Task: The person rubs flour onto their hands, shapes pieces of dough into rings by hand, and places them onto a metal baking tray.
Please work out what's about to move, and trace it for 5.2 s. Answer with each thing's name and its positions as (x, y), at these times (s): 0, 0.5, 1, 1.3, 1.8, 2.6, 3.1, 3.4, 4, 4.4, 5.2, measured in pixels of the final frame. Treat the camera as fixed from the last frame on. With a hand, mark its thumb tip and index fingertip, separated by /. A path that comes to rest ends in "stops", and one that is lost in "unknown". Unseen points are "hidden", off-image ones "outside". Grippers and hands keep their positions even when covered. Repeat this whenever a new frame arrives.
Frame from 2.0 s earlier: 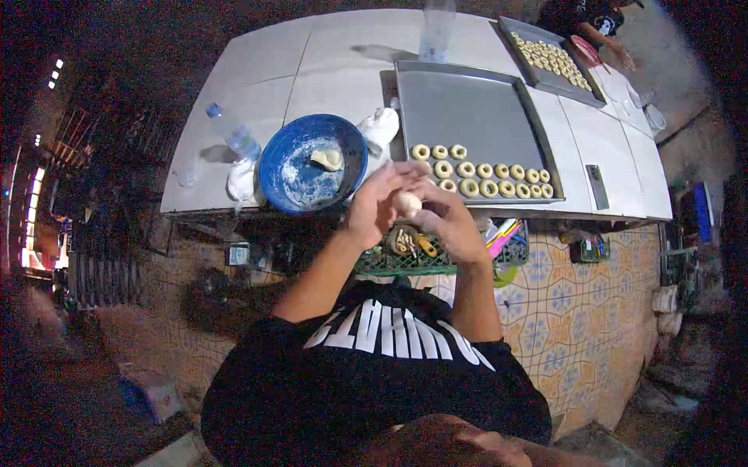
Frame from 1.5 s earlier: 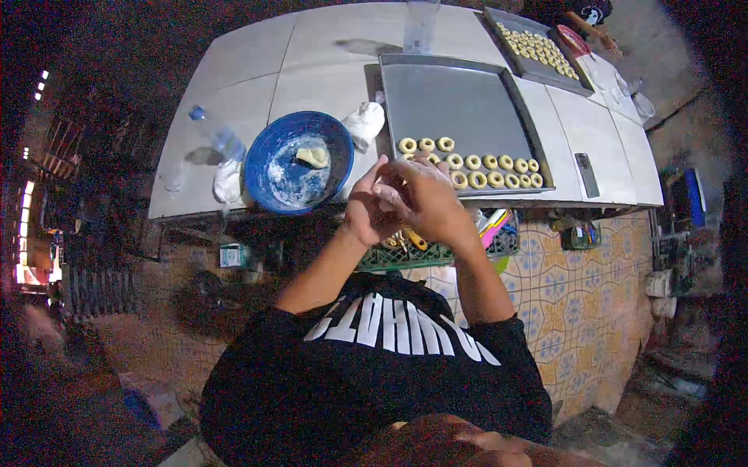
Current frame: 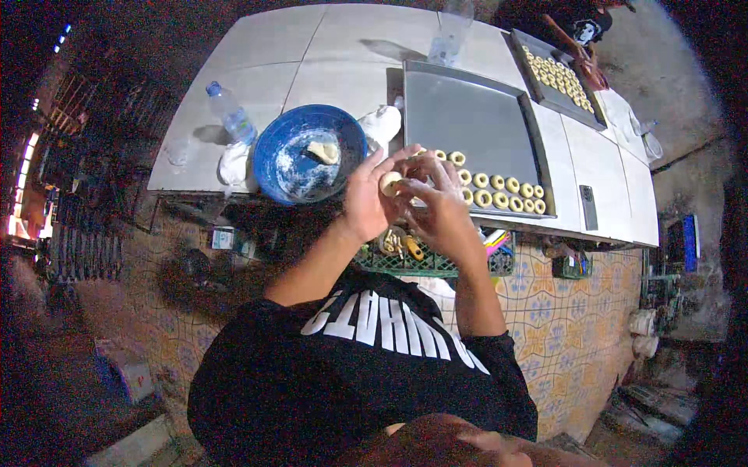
small round piece of pale dough: (392, 183) (392, 177) (389, 177) (382, 183) (380, 184) (378, 186) (377, 177) (376, 175) (376, 193) (376, 188) (375, 178)
left hand: (381, 148)/(418, 150) (374, 144)/(411, 143) (386, 148)/(413, 150) (381, 143)/(410, 146) (388, 149)/(412, 156) (375, 136)/(405, 138) (383, 142)/(403, 148) (374, 135)/(405, 137) (358, 130)/(407, 133) (362, 128)/(409, 134) (355, 130)/(403, 132)
right hand: (405, 210)/(399, 187) (400, 203)/(399, 185) (390, 198)/(395, 181) (384, 198)/(386, 185) (380, 206)/(386, 189) (378, 206)/(382, 179) (379, 196)/(383, 179) (377, 199)/(386, 186) (372, 222)/(381, 190) (375, 213)/(384, 183) (369, 217)/(382, 188)

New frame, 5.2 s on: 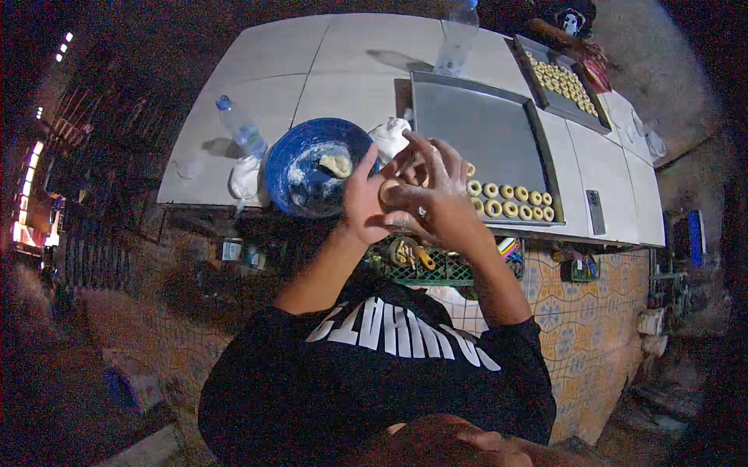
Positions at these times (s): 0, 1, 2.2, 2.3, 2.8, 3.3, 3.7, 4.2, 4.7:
small round piece of pale dough: (389, 193) (394, 198) (389, 161) (387, 162) (393, 162) (392, 167) (394, 171) (394, 178) (390, 183)
left hand: (368, 145)/(415, 146) (367, 144)/(418, 141) (392, 178)/(382, 159) (387, 175)/(377, 159) (393, 176)/(382, 158) (390, 172)/(393, 157) (394, 174)/(405, 163) (400, 181)/(407, 167) (391, 173)/(401, 170)
right hand: (385, 232)/(396, 202) (386, 230)/(394, 199) (401, 198)/(395, 161) (387, 198)/(392, 168) (409, 186)/(395, 170) (385, 201)/(391, 173) (395, 197)/(393, 176) (445, 182)/(393, 181) (416, 184)/(388, 183)

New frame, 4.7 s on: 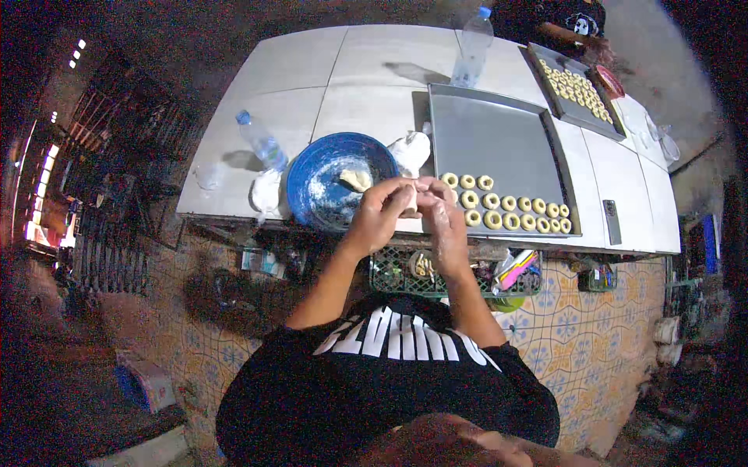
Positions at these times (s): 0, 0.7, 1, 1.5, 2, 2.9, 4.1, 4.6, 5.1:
small round piece of pale dough: (410, 200) (416, 193) (416, 191) (417, 199) (420, 197) (426, 198) (428, 188) (425, 193) (423, 198)
left hand: (411, 189)/(421, 186) (427, 210)/(426, 182) (422, 206)/(422, 178) (418, 191)/(422, 191) (425, 205)/(430, 179) (431, 214)/(434, 181) (422, 192)/(430, 172) (420, 186)/(430, 198) (427, 196)/(429, 192)
right hand: (436, 201)/(408, 199) (454, 197)/(415, 194) (458, 192)/(419, 190) (415, 212)/(416, 200) (478, 187)/(424, 187) (484, 186)/(429, 192) (434, 227)/(420, 190) (410, 238)/(412, 198) (489, 195)/(426, 195)

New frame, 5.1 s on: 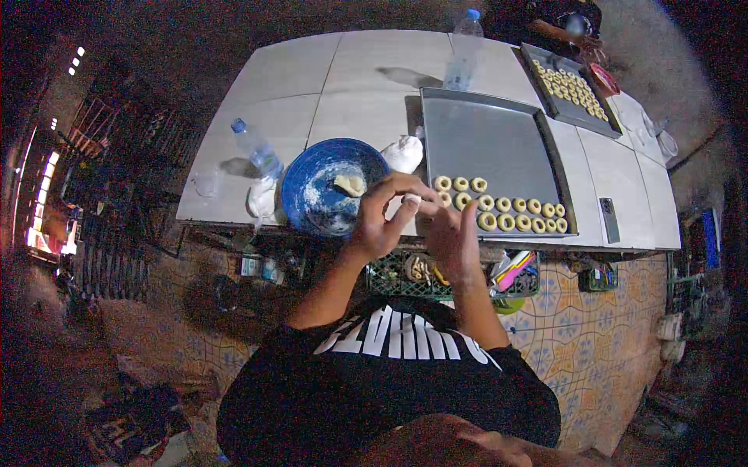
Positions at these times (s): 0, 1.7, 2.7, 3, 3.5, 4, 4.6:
small round piece of pale dough: (413, 201) (418, 206) (429, 201) (434, 187) (431, 183) (443, 178) (446, 181)
left hand: (416, 199)/(419, 195) (416, 204)/(427, 194) (422, 206)/(429, 192) (428, 206)/(426, 173) (428, 193)/(421, 181) (439, 198)/(433, 171) (436, 195)/(435, 175)
right hand: (478, 196)/(416, 199) (449, 224)/(417, 205) (441, 211)/(421, 193) (469, 213)/(428, 189) (422, 216)/(436, 187) (488, 196)/(439, 184) (422, 226)/(442, 187)

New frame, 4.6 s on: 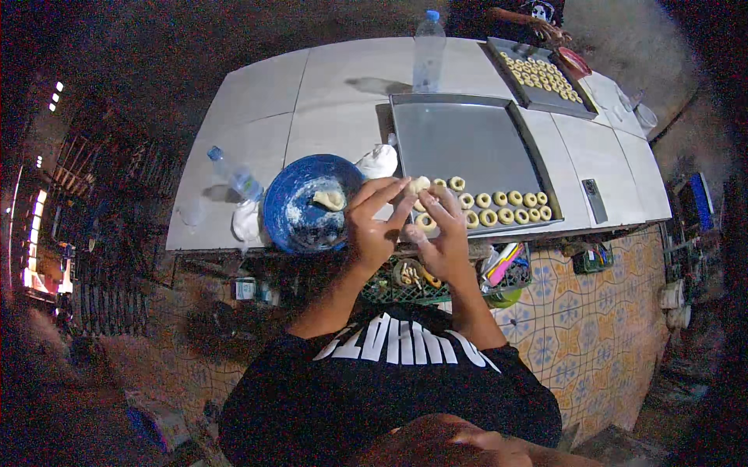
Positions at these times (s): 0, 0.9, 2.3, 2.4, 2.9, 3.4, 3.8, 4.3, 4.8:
small round piece of pale dough: (418, 186) (420, 192) (414, 189) (417, 189) (424, 186) (426, 195) (422, 201) (419, 192) (417, 184)
left hand: (410, 200)/(406, 181) (418, 207)/(413, 179) (407, 200)/(404, 178) (408, 201)/(403, 178) (418, 200)/(411, 183) (412, 197)/(418, 198) (407, 201)/(415, 200) (406, 200)/(412, 192) (396, 193)/(407, 188)
right hand: (400, 233)/(416, 192) (428, 217)/(418, 195) (417, 223)/(408, 190) (401, 234)/(408, 195) (451, 213)/(417, 192) (412, 213)/(427, 203) (444, 195)/(420, 196) (426, 202)/(419, 195) (435, 185)/(432, 172)

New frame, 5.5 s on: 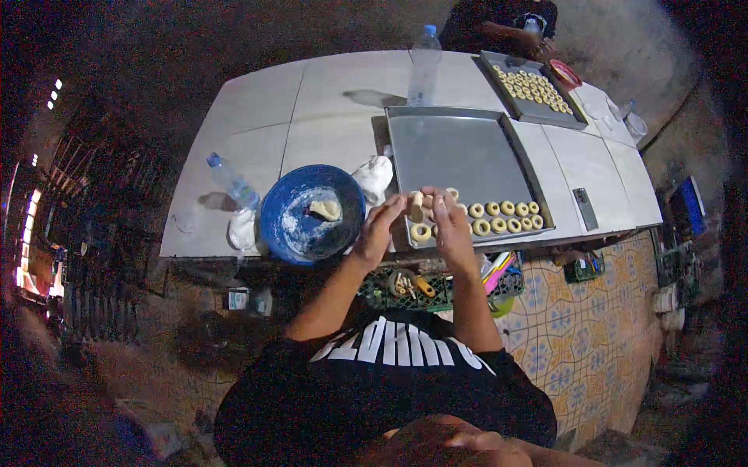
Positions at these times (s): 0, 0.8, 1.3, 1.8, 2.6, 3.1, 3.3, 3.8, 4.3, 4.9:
left hand: (396, 200)/(411, 199) (390, 193)/(407, 190) (406, 208)/(415, 198) (412, 215)/(420, 210) (402, 204)/(413, 198) (413, 221)/(417, 211) (410, 216)/(417, 212) (404, 206)/(418, 201) (417, 234)/(417, 220) (399, 208)/(413, 202)
right hand: (432, 201)/(419, 198) (442, 200)/(412, 206) (425, 207)/(414, 203) (424, 210)/(414, 208) (415, 210)/(407, 206) (425, 208)/(417, 202) (414, 217)/(409, 208) (417, 213)/(411, 209) (421, 215)/(416, 211) (424, 214)/(416, 209)

